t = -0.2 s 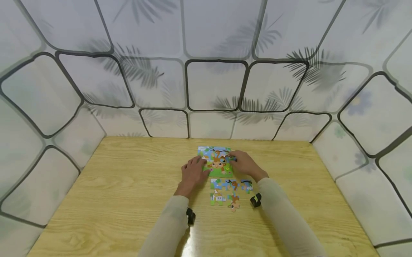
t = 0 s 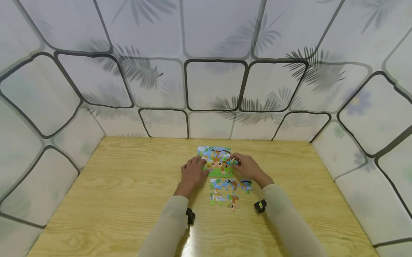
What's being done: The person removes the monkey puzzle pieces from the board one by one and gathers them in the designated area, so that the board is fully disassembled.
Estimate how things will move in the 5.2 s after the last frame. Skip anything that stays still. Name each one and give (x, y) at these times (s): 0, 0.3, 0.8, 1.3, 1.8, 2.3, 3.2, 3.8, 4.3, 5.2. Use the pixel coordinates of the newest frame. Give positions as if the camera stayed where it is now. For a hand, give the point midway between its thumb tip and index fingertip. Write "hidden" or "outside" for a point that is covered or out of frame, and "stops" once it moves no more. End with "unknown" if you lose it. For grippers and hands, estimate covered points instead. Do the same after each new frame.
blue-green puzzle piece with monkey part: (233, 162) (240, 170) (245, 184) (250, 199) (247, 201) stops
green corner puzzle piece with flowers: hidden hidden hidden hidden hidden hidden (203, 168) (203, 167) (203, 166) (211, 172)
right hand: (230, 163) (235, 170) (242, 183) (248, 197) (248, 198) (234, 188) (207, 167) (205, 166) (204, 164) (215, 169)

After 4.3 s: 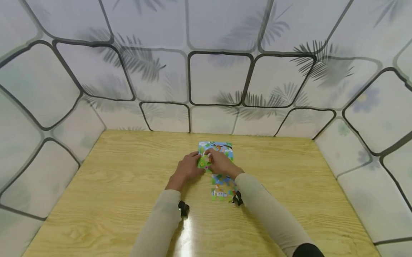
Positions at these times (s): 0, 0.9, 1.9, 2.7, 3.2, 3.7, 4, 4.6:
green corner puzzle piece with flowers: (204, 161) (213, 168) (219, 206) (219, 212) stops
right hand: (206, 160) (217, 165) (219, 200) (219, 204) (223, 183) (219, 169) (218, 165) (214, 163)

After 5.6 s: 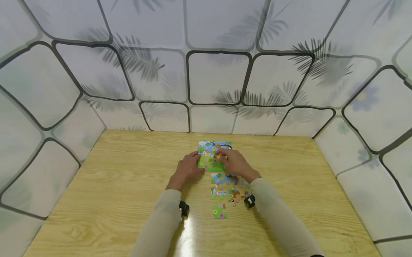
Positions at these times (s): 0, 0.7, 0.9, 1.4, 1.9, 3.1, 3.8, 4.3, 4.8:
green edge puzzle piece with grass: (218, 163) (226, 183) (229, 187) (236, 205) (237, 213) stops
right hand: (217, 157) (226, 178) (228, 182) (235, 200) (236, 207) (229, 164) (224, 164) (225, 162) (226, 158)

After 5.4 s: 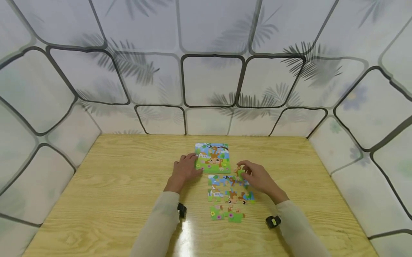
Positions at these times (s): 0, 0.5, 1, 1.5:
green corner puzzle piece with bush: (239, 173) (247, 188) (251, 208) (252, 213)
right hand: (238, 169) (246, 182) (248, 202) (250, 208)

